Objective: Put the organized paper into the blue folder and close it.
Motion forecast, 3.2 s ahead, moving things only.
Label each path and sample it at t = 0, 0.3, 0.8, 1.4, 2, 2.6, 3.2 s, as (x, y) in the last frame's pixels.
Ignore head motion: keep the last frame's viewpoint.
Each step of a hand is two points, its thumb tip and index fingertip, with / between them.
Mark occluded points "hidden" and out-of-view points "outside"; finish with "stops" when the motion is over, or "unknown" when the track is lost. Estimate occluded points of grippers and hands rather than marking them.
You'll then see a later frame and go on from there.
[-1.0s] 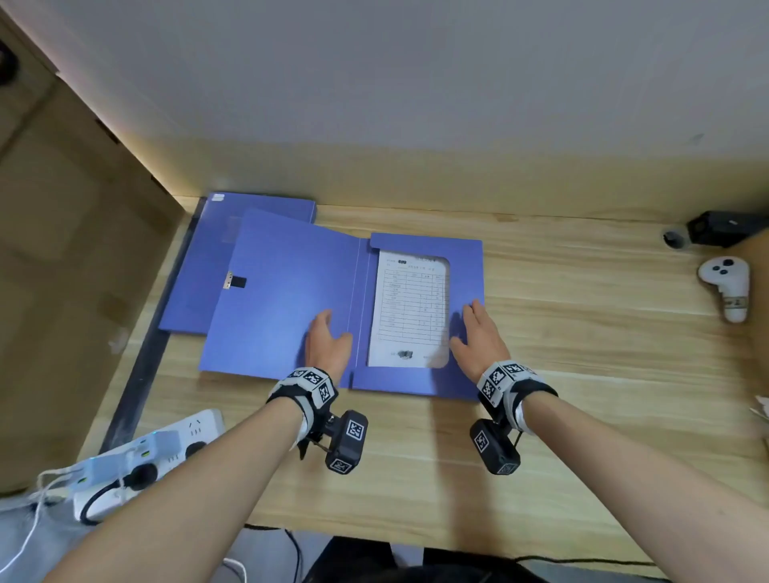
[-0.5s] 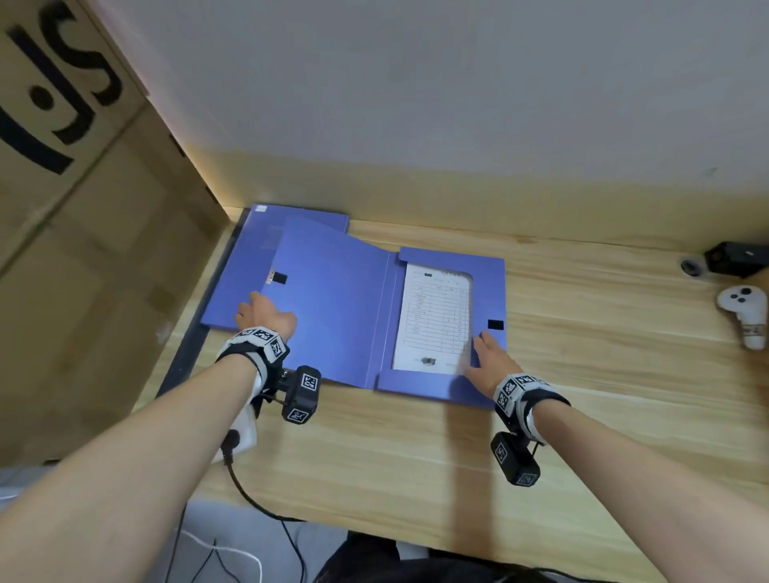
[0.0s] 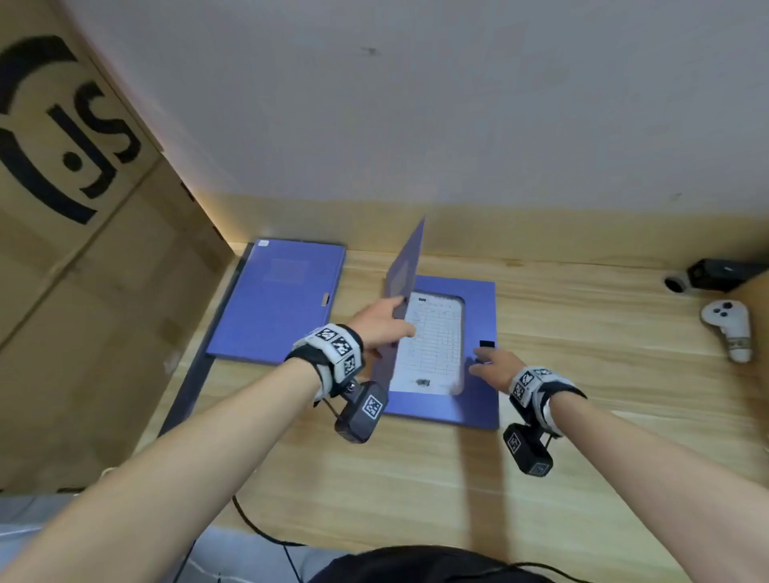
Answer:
blue plastic box folder: (435, 349) (441, 339) (441, 346) (445, 353) (383, 315) (281, 292) (287, 298)
left hand: (413, 327)/(405, 294) (462, 329)/(445, 328) (401, 352)/(387, 350) (410, 354)/(390, 348) (339, 321)/(324, 312) (238, 301)/(235, 283) (245, 303)/(226, 288)
right hand: (473, 367)/(478, 357) (488, 321)/(485, 339) (492, 355)/(503, 372) (488, 359)/(507, 367) (427, 324)/(446, 312) (320, 300)/(329, 301) (321, 302)/(334, 303)

